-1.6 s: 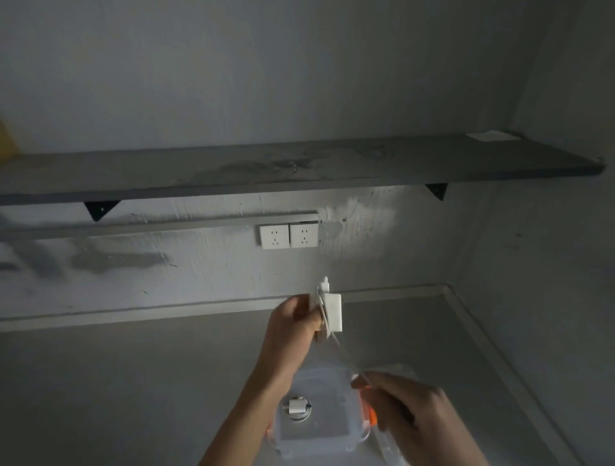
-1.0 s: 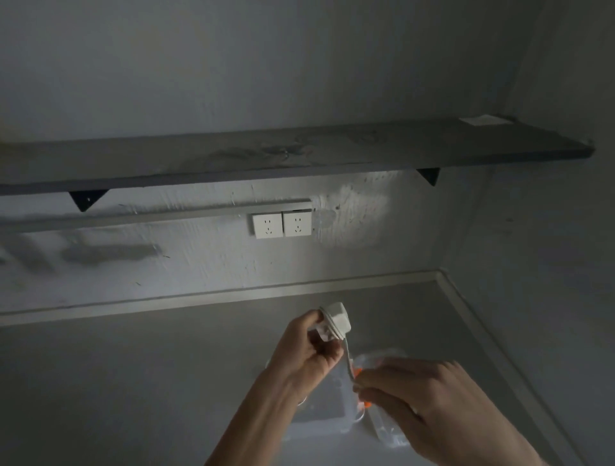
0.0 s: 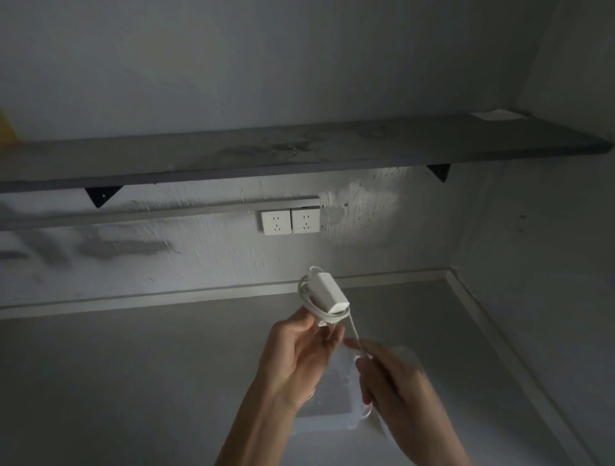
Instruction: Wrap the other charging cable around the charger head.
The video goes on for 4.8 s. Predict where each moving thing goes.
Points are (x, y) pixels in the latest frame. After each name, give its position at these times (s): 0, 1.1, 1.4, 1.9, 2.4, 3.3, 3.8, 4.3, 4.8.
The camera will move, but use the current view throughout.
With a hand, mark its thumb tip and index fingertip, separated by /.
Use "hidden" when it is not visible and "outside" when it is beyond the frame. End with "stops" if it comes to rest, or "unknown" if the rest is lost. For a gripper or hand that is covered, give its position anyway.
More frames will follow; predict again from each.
larger white charger with cable: (325, 294) (358, 328) (364, 327) (354, 341) (342, 337) (349, 345) (343, 351) (343, 354) (356, 376)
left hand: (326, 314)/(340, 297) (362, 340)/(358, 316) (373, 339)/(366, 313) (366, 356)/(360, 330) (349, 346)/(347, 329) (368, 367)/(360, 345) (353, 394)/(350, 367) (355, 396)/(351, 365) (363, 379)/(363, 360)
right hand: (361, 355)/(341, 347) (383, 346)/(386, 335) (396, 344)/(381, 319) (355, 355)/(363, 333) (352, 353)/(347, 340) (358, 365)/(354, 355) (353, 372)/(351, 356) (349, 374)/(349, 366) (364, 373)/(370, 374)

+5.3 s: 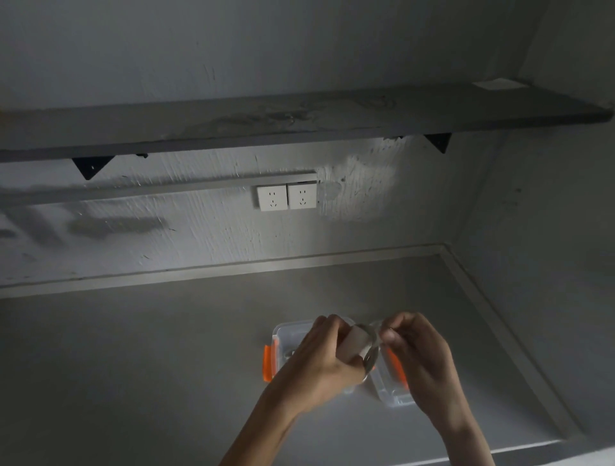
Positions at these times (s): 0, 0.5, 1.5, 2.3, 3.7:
larger white charger with cable: (359, 346) (353, 341) (324, 348) (289, 358) (263, 366)
left hand: (364, 357)/(354, 343) (352, 333)/(357, 319) (318, 346)/(320, 315) (275, 321)/(280, 323) (252, 326)/(263, 322)
right hand: (382, 334)/(385, 337) (364, 328)/(365, 319) (350, 311)/(345, 314) (306, 350)/(297, 339) (304, 376)/(294, 371)

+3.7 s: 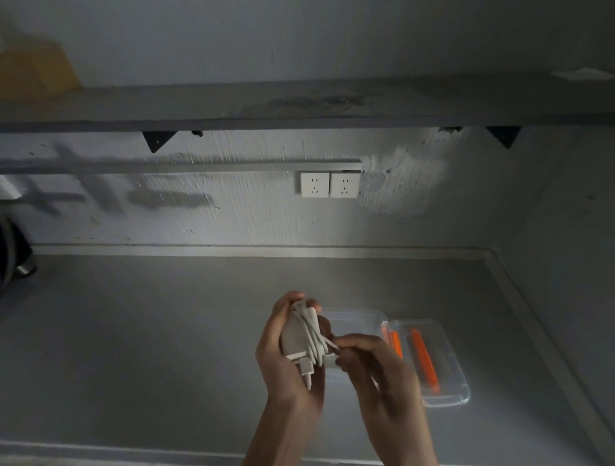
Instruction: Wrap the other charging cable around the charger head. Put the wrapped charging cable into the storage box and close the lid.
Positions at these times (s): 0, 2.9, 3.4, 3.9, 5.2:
larger white charger with cable: (305, 340) hidden hidden (357, 347) (357, 347)
left hand: (296, 301)/(307, 299) (339, 341)/(342, 352) (339, 341)/(344, 347) (322, 336)/(328, 337) (426, 328)/(417, 314)

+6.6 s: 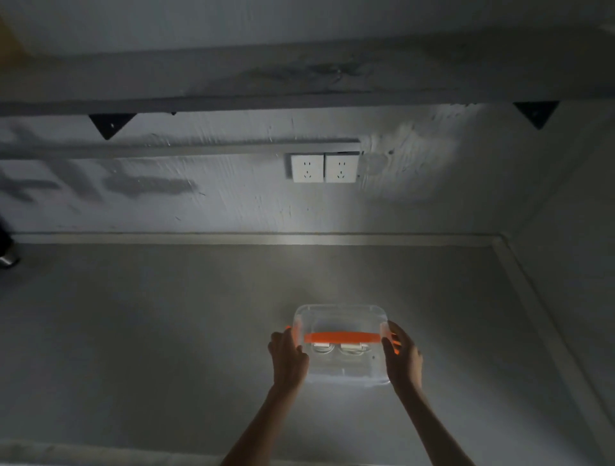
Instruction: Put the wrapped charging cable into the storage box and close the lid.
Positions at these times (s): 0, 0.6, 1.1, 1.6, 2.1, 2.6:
clear lid with orange handle: (342, 340) (342, 342) (343, 343) (342, 342) (343, 330) (340, 310)
clear storage box with orange latches: (342, 349) (342, 350) (343, 350) (342, 349) (342, 339) (339, 319)
left hand: (296, 355)/(292, 330) (305, 347)/(286, 337) (300, 353)/(289, 336) (300, 355)/(291, 337) (298, 336)/(294, 318) (302, 314)/(293, 299)
right hand: (386, 343)/(389, 325) (384, 345)/(410, 337) (382, 342)/(381, 346) (386, 345)/(397, 342) (386, 342)/(389, 323) (379, 314)/(386, 303)

